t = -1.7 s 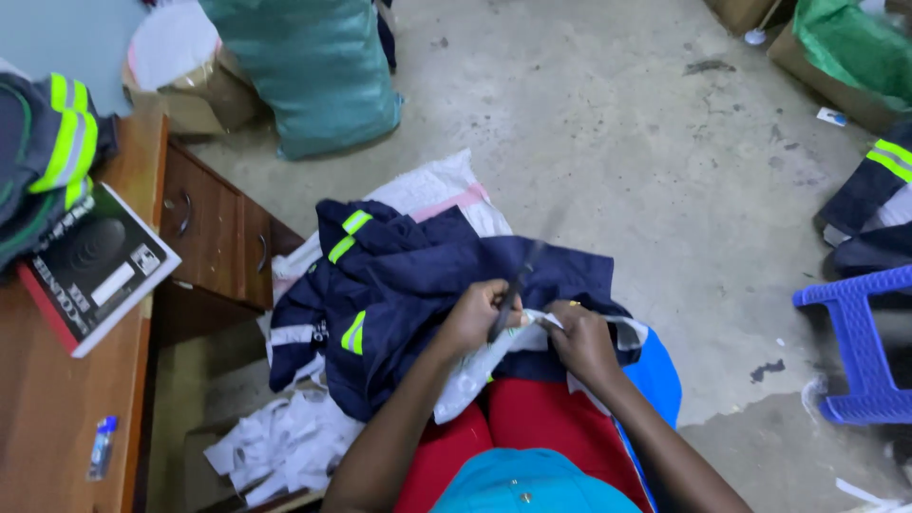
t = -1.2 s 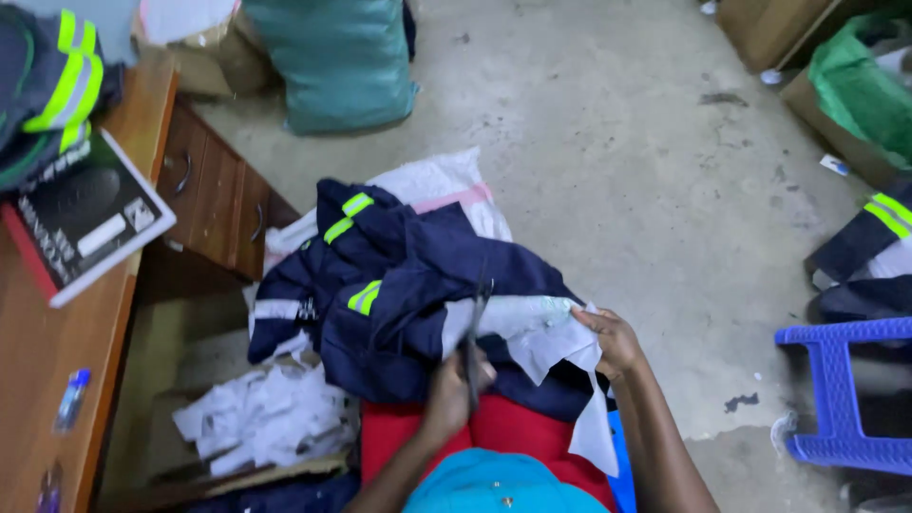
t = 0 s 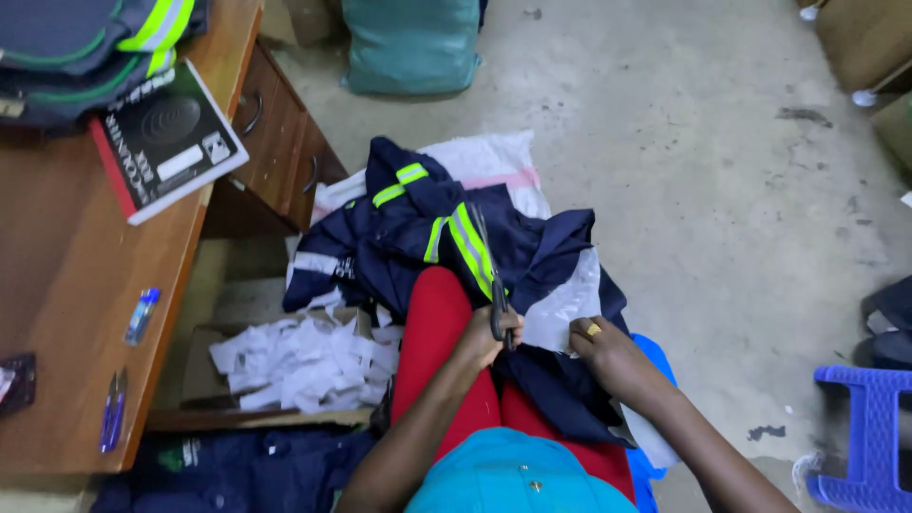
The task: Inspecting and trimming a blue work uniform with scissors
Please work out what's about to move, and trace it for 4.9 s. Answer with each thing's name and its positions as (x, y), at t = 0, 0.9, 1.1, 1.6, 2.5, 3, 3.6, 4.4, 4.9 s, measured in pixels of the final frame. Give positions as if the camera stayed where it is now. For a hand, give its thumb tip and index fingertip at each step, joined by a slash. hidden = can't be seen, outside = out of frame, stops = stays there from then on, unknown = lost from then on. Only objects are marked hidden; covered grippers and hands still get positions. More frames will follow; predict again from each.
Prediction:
large dark-handled scissors: (494, 282) (521, 287) (512, 277) (532, 220) (512, 365) (507, 376) (514, 357) (493, 321) (468, 305)
navy work jacket with reflective stripes: (542, 306) (544, 298) (545, 297) (562, 310) (543, 306) (536, 299) (536, 297) (537, 297) (531, 302)
white backing strip: (644, 435) (657, 419) (655, 416) (566, 400) (586, 376) (565, 357) (554, 365) (538, 375) (521, 362)
left hand: (525, 318)/(520, 320) (545, 327)/(523, 307) (538, 319)/(527, 310) (548, 258)/(537, 246) (533, 405)/(532, 401) (514, 427)/(523, 436) (537, 392)/(543, 403) (511, 346)/(518, 361) (502, 335)/(490, 331)
right hand: (567, 352)/(566, 345) (589, 327)/(592, 338) (587, 327)/(591, 336) (539, 302)/(532, 310) (524, 283)/(538, 297) (512, 259)/(512, 273) (515, 287)/(532, 307) (503, 314)/(498, 328) (507, 319)/(493, 307)

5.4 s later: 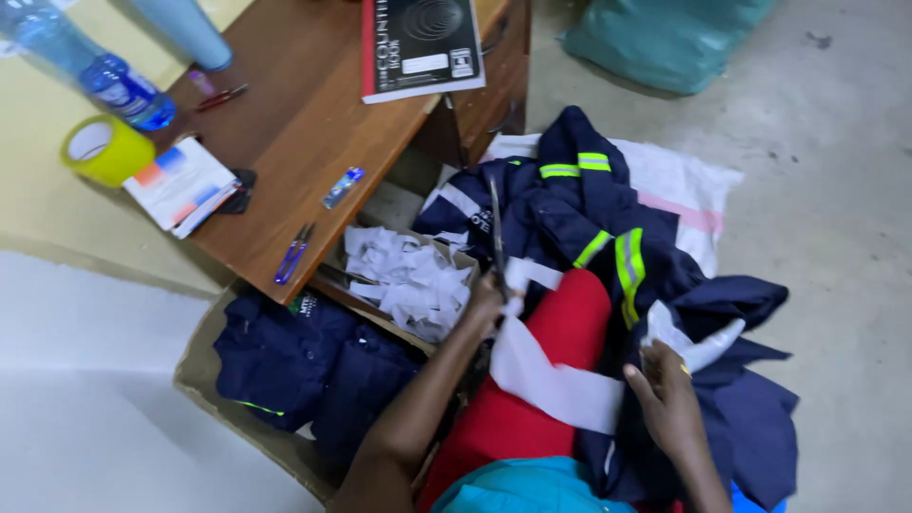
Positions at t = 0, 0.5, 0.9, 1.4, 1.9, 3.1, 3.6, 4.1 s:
large dark-handled scissors: (499, 249) (426, 232) (299, 191) (304, 175) (310, 199) stops
navy work jacket with reflective stripes: (691, 363) (685, 356) (683, 343) (687, 390) (707, 391) (734, 421) (722, 401) (687, 387)
white backing strip: (534, 370) (443, 294) hidden hidden hidden hidden hidden hidden
left hand: (524, 291)/(513, 268) (435, 259)/(410, 246) (310, 238)/(281, 234) (298, 185)/(293, 194) (723, 320)/(728, 312) (735, 353)/(785, 310) (566, 450)/(584, 418) (611, 394)/(610, 385)
right hand: (630, 370)/(642, 353) (601, 372)/(621, 351) (613, 381)/(614, 376) (631, 480)/(637, 478) (604, 467)/(615, 427) outside (808, 497)/(796, 503) (660, 335)/(661, 344)

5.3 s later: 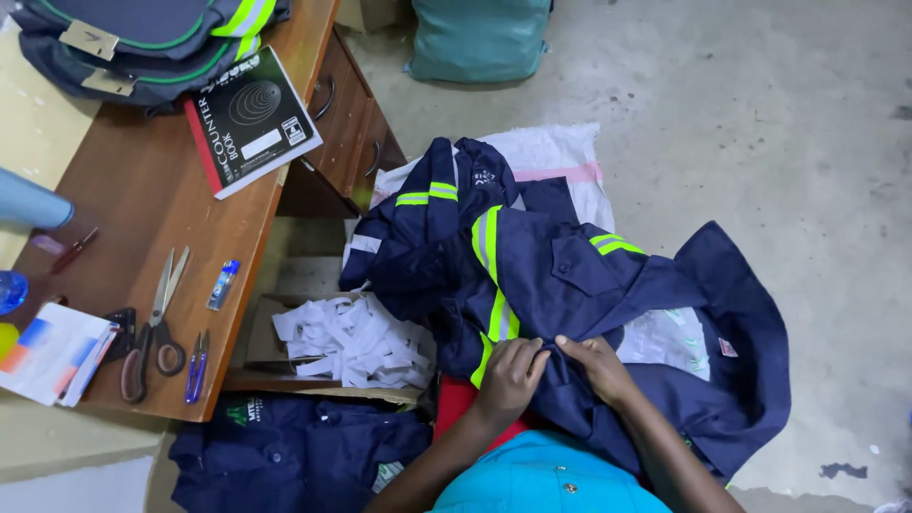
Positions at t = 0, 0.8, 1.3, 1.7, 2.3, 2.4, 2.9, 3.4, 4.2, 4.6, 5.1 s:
left hand: (550, 352)/(543, 345) (544, 360)/(531, 346) (539, 359)/(529, 358) (532, 356)/(523, 362) (541, 362)/(531, 359) (539, 362)/(530, 364) (540, 348)/(541, 347) (536, 360)/(537, 362) (539, 352)/(532, 366) (537, 354)/(532, 367) (530, 352)/(529, 361)
right hand: (559, 343)/(572, 373) (545, 340)/(556, 367) (544, 344)/(558, 373) (540, 348)/(555, 376) (542, 340)/(555, 368) (543, 341)/(557, 372) (543, 334)/(552, 361) (547, 338)/(555, 366) (536, 366)/(562, 375) (519, 371)/(527, 352) (536, 360)/(531, 345)

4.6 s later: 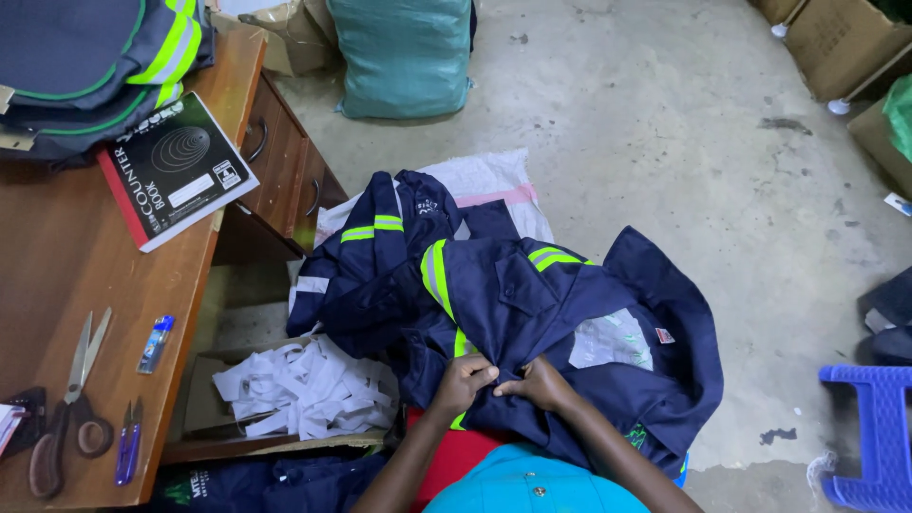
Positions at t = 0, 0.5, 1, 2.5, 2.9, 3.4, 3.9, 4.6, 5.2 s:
navy work jacket with reflective stripes: (556, 342) (554, 343) (554, 342) (531, 340) (537, 351) (540, 352) stops
left hand: (499, 368)/(495, 382) (492, 367)/(492, 376) (499, 368)/(498, 378) (484, 390)/(496, 379) (490, 419)/(506, 405) (528, 400)/(523, 393) (559, 418)/(556, 408) (547, 422)/(548, 423) (537, 395)/(531, 380)
right hand: (483, 386)/(489, 367) (498, 374)/(492, 360) (499, 382)/(496, 361) (518, 313)/(533, 320) (563, 343)/(560, 335) (574, 349)/(588, 345) (571, 348)/(570, 335) (530, 393)/(537, 390) (539, 384)/(535, 358)

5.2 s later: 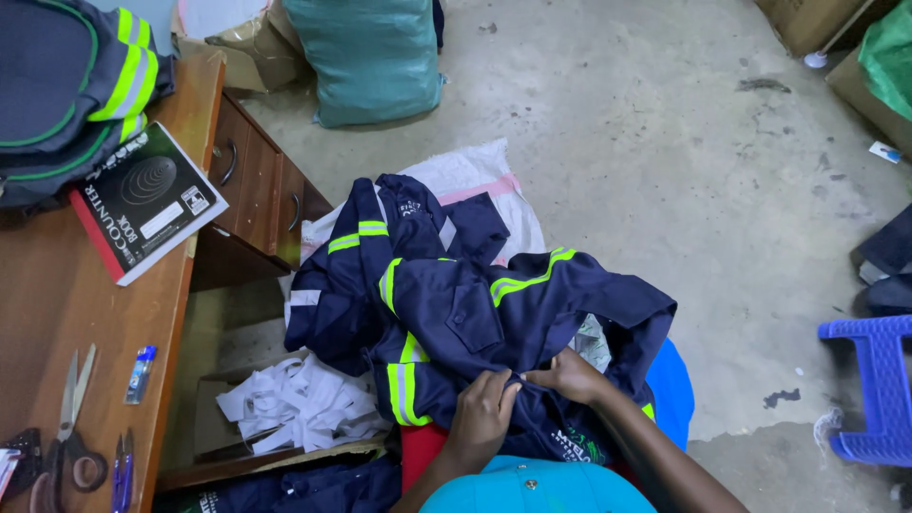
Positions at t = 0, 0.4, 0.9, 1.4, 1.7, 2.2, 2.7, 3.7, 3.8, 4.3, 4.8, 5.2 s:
left hand: (518, 386)/(511, 372) (515, 386)/(514, 374) (519, 392)/(514, 377) (517, 396)/(508, 396) (494, 459)/(494, 444) (511, 395)/(514, 392) (510, 396)/(509, 383) (508, 389)/(503, 389) (509, 387)/(504, 389) (505, 379)/(507, 388) (497, 380)/(501, 385) (501, 378)/(506, 378)
right hand: (523, 375)/(518, 349) (521, 381)/(518, 361) (516, 384)/(513, 359) (514, 379)/(512, 351) (508, 381)/(514, 348) (513, 385)/(512, 359) (517, 385)/(531, 377) (511, 373)/(540, 389) (514, 371)/(536, 388) (511, 374)/(528, 382) (504, 379)/(524, 388) (506, 388)/(508, 379)

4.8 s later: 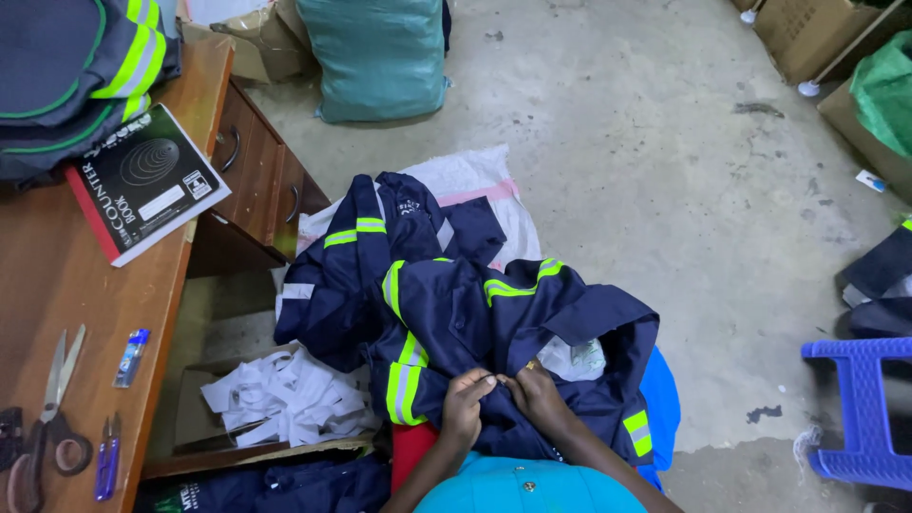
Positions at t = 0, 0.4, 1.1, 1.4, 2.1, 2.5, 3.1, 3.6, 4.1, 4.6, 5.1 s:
left hand: (494, 378)/(497, 383) (499, 375)/(503, 376) (510, 389)/(497, 394) (516, 390)/(501, 392) (522, 390)/(507, 385) (519, 385)/(502, 385) (517, 373)/(510, 380) (508, 369)/(512, 366) (506, 376)/(510, 374) (512, 372)/(509, 378) (503, 365)/(496, 382)
right hand: (501, 376)/(520, 387) (503, 386)/(505, 376) (518, 381)/(521, 382) (521, 379)/(528, 383) (516, 371)/(533, 386) (518, 371)/(537, 387) (516, 376)/(524, 375) (521, 370)/(509, 366) (508, 372)/(510, 374) (516, 372)/(516, 375) (506, 377)/(519, 381)

